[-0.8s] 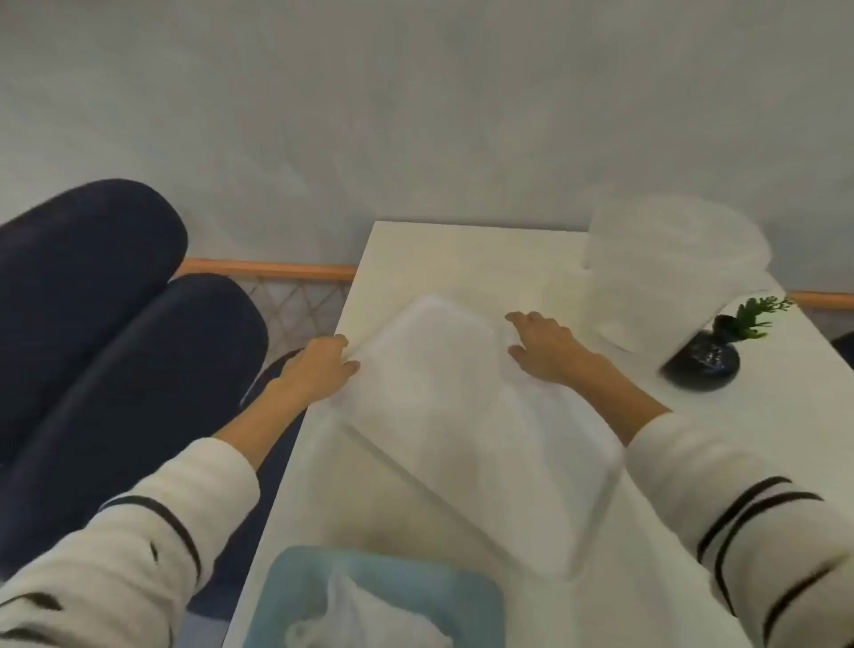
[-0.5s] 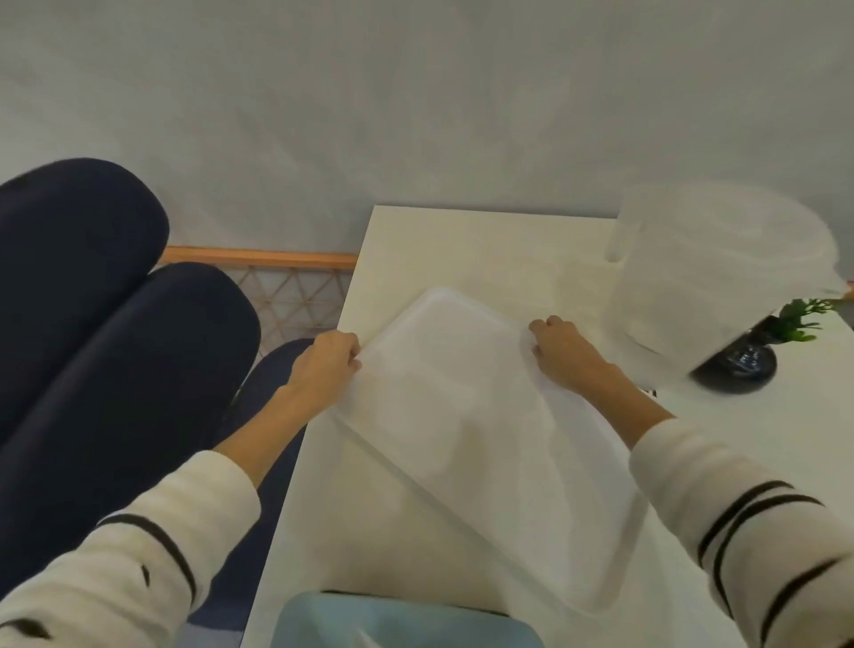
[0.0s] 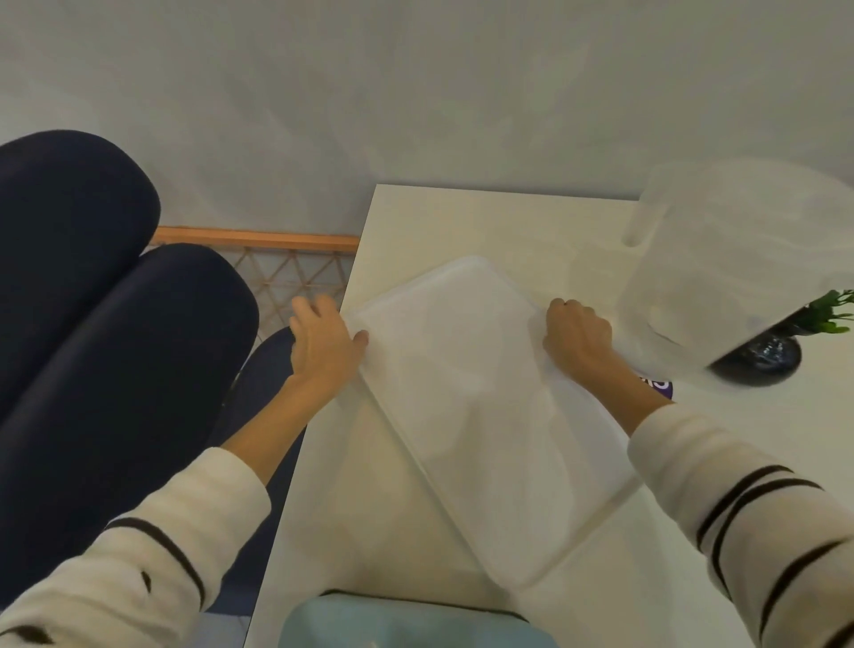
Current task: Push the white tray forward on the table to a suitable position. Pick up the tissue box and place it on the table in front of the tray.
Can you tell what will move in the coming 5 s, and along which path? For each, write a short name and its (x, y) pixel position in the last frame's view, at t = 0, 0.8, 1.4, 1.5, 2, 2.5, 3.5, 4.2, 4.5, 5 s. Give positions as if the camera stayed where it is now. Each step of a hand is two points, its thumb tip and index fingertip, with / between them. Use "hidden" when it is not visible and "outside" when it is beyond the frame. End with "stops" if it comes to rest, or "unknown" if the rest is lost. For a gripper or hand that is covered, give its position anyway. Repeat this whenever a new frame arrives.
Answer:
white plastic tray: (494, 408) (439, 375) (435, 379) (438, 377) (441, 403) stops
light blue tissue box: (416, 631) (416, 631) (416, 631) (416, 631) (416, 631) (416, 631) (449, 417) (446, 199) (445, 213) (441, 202)
left hand: (364, 333)/(330, 311) (341, 354)/(333, 350) (336, 368)/(327, 362) (334, 369)/(327, 363) (378, 386)/(372, 371) (263, 646)/(310, 575) (379, 531)/(384, 386) (420, 212)/(409, 156) (422, 224)/(414, 176) (417, 211)/(403, 169)
right hand: (563, 332)/(561, 323) (550, 366)/(553, 358) (552, 379)/(552, 368) (552, 380)/(552, 370) (548, 411)/(550, 382) outside/(533, 616) (584, 527)/(593, 354) (490, 220)/(485, 163) (476, 225)/(480, 182) (474, 210)/(475, 172)

